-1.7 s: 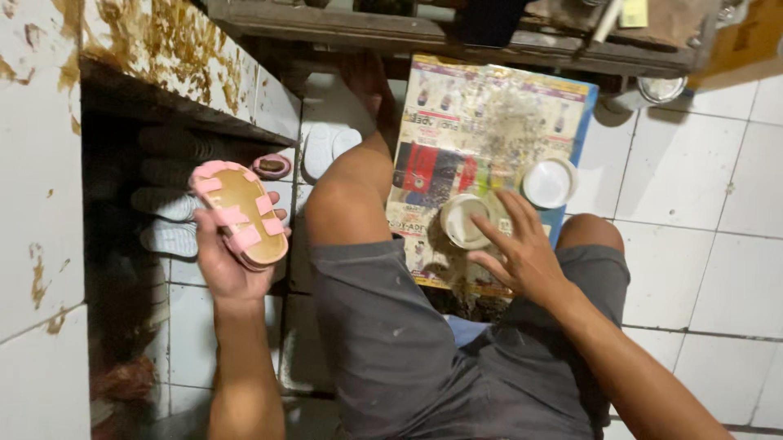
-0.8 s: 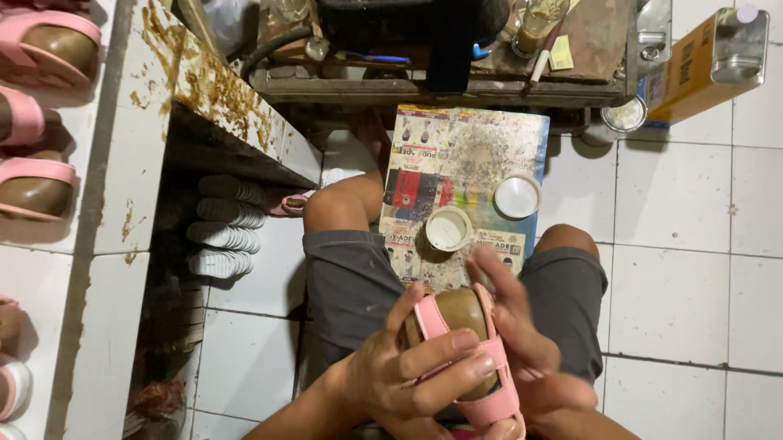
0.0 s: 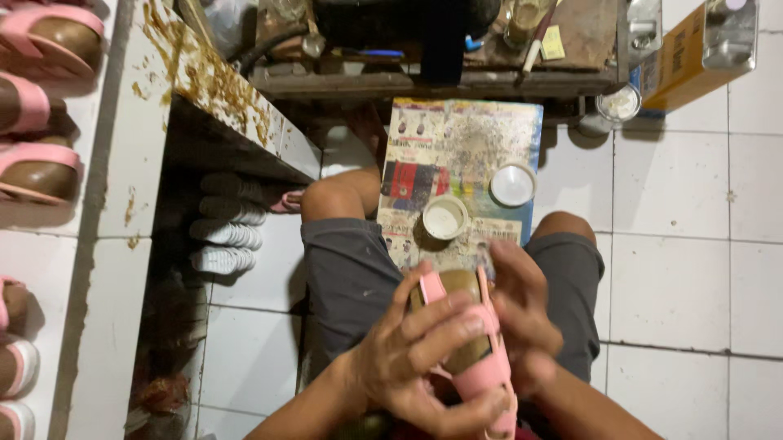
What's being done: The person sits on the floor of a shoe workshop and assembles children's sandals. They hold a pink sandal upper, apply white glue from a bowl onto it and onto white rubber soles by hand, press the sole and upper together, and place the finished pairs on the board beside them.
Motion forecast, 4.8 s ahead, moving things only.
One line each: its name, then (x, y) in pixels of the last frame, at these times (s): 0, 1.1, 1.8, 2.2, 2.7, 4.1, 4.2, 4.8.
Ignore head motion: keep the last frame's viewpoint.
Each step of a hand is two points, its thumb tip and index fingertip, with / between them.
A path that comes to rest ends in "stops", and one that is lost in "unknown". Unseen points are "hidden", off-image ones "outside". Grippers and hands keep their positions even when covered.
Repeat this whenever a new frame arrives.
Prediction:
pink sandal on a brown last: (467, 345) (461, 339) (462, 333) (464, 328) (466, 309) (395, 285) (406, 287) (463, 300)
left hand: (504, 400)/(496, 400) (484, 368)/(488, 383) (479, 363)/(461, 310) (478, 348)/(455, 288) (472, 328)/(472, 306) (420, 302)/(374, 258) (430, 306)/(393, 257) (465, 313)/(452, 256)
right hand: (527, 373)/(492, 310) (549, 393)/(490, 323) (545, 405)/(486, 339) (550, 404)/(497, 338) (542, 381)/(492, 320) (461, 253)/(470, 239) (475, 260)/(474, 261) (536, 336)/(477, 278)

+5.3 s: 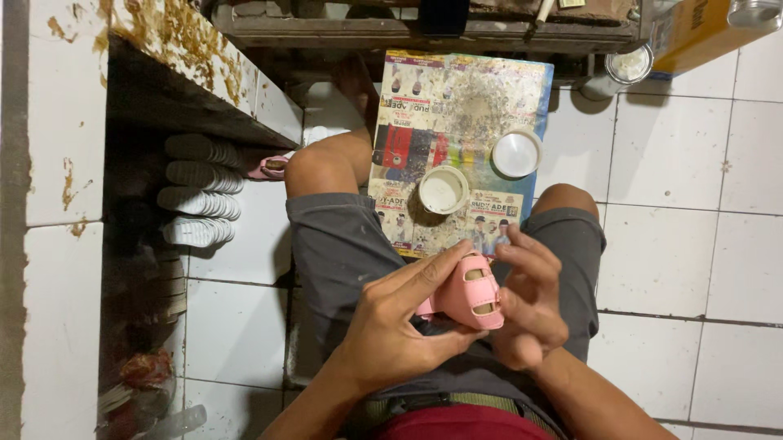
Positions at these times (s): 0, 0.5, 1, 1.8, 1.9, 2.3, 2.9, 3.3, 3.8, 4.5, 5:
pink sandal on a brown last: (470, 293) (468, 306) (470, 322) (481, 306) (475, 299) (474, 290) (471, 289) (471, 294) (481, 305) (481, 313) (486, 341)
left hand: (477, 331)/(466, 237) (485, 342)/(483, 260) (481, 331)/(489, 291) (481, 288)/(493, 280) (478, 284)/(491, 277) (471, 268)/(487, 267) (465, 257)/(487, 268) (465, 258)/(493, 267) (472, 285)/(492, 271) (484, 312)/(491, 274) (498, 350)/(499, 309)
right hand: (546, 342)/(494, 279) (538, 332)/(494, 269) (529, 324)/(501, 268) (536, 342)/(496, 279) (545, 353)/(498, 287) (545, 351)/(493, 295) (548, 376)/(492, 309) (557, 406)/(495, 329) (563, 393)/(497, 319) (566, 408)/(507, 324) (581, 390)/(522, 315)

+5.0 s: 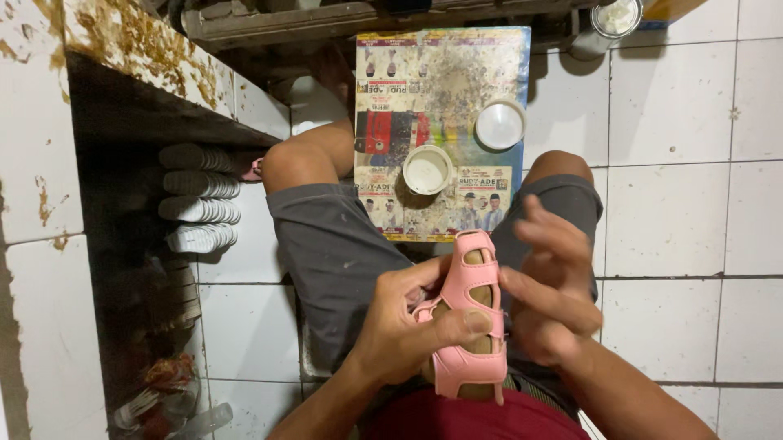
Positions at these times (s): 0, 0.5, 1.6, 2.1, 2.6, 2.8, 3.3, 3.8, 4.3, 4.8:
pink sandal on a brown last: (470, 315) (470, 317) (489, 301) (495, 302) (495, 303) (492, 299) (365, 266) (421, 258) (429, 271) (369, 243)
left hand: (480, 323)/(484, 282) (487, 341)/(487, 271) (486, 343)/(482, 242) (467, 330)/(492, 254) (463, 298)/(489, 261) (465, 299)/(485, 259) (298, 240)/(361, 213) (369, 215)/(430, 208) (374, 222)/(428, 226) (312, 218)/(361, 197)
right hand: (564, 355)/(501, 285) (572, 347)/(500, 290) (582, 355)/(513, 281) (624, 370)/(527, 304) (586, 357)/(516, 291) (577, 337)/(510, 282) (435, 201)/(436, 176) (474, 302)/(429, 257) (454, 367)/(417, 263) (452, 310)/(455, 242)

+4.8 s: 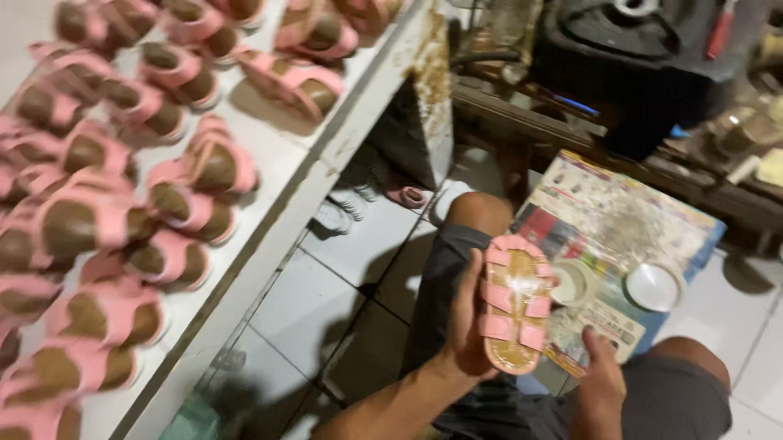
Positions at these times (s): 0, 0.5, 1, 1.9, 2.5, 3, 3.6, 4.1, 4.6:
pink sandal on a brown last: (515, 303) (545, 330) (495, 315) (494, 255) (564, 196) stops
pink sandal on a brown last: (407, 196) (407, 196) (407, 196) (407, 196) (407, 196) (418, 190) (392, 207) (485, 237) (570, 383)
left hand: (477, 256)/(525, 265) (493, 282)/(554, 277) (440, 282)/(470, 276) (434, 305)/(442, 315) (419, 218)/(420, 224) (422, 171)/(405, 180) (363, 196)/(390, 188) (458, 250)/(477, 230) outside
right hand: (538, 408)/(573, 352) (541, 365)/(623, 285) (491, 388)/(580, 270) (489, 305)/(546, 219) (539, 230)/(601, 173) (619, 368)/(670, 345) (551, 333)/(573, 294) (583, 320)/(589, 319) outside/(626, 334)

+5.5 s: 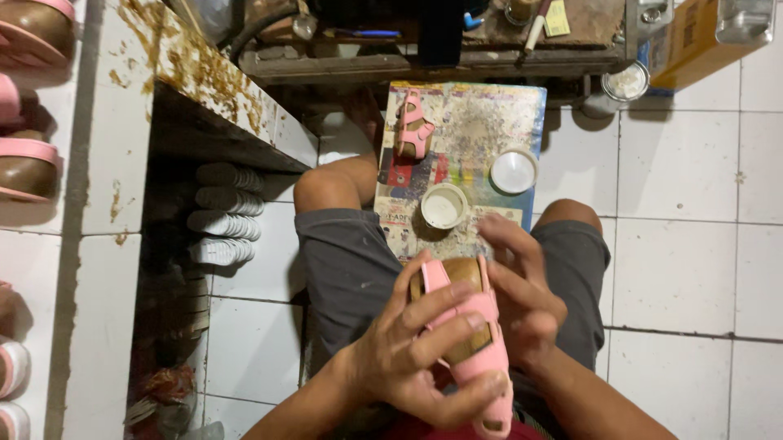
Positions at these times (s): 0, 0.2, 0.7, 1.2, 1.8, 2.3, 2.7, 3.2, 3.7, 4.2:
pink sandal on a brown last: (465, 342) (463, 334) (459, 341) (464, 341) (459, 319) (458, 319) (458, 303) (393, 278) (414, 274) (445, 279)
left hand: (499, 388)/(496, 387) (487, 362)/(490, 376) (484, 375)/(488, 385) (489, 379)/(490, 381) (481, 344)/(479, 346) (475, 340)/(475, 338) (475, 322)/(473, 313) (423, 301)/(391, 272) (431, 290)/(413, 271) (447, 290)/(447, 262)
right hand: (542, 338)/(490, 281) (542, 351)/(489, 294) (540, 348)/(484, 279) (555, 386)/(494, 322) (535, 400)/(490, 329) (549, 381)/(481, 316) (551, 381)/(485, 316) (443, 239)/(446, 203) (502, 279)/(473, 259) (527, 334)/(475, 281)

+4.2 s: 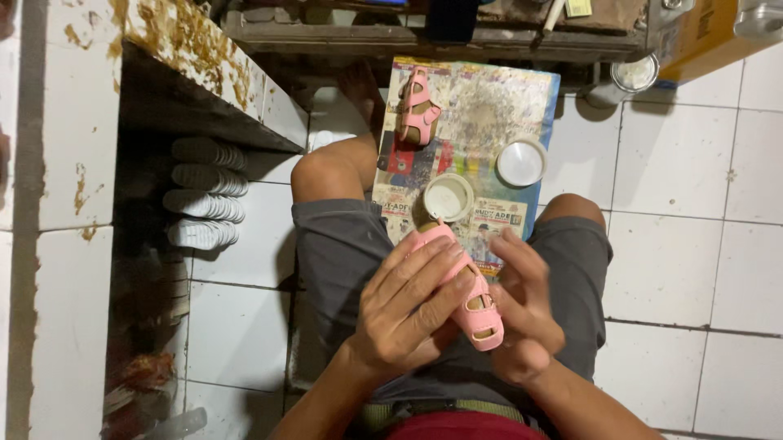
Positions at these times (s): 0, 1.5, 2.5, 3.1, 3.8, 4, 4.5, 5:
pink sandal on a brown last: (461, 287) (485, 335) (480, 310) (477, 301) (479, 305) (475, 304) (480, 320) (494, 345)
left hand: (460, 297)/(467, 271) (504, 369)/(503, 300) (473, 276)/(493, 283) (468, 259)/(491, 279) (470, 258)/(503, 267) (467, 270)/(493, 274) (490, 312)/(489, 278) (505, 340)/(504, 300)
right hand: (547, 349)/(491, 289) (553, 359)/(509, 289) (568, 400)/(506, 324) (561, 385)/(500, 310) (543, 438)/(500, 363) outside/(503, 360) outside/(511, 353) (583, 431)/(525, 345)

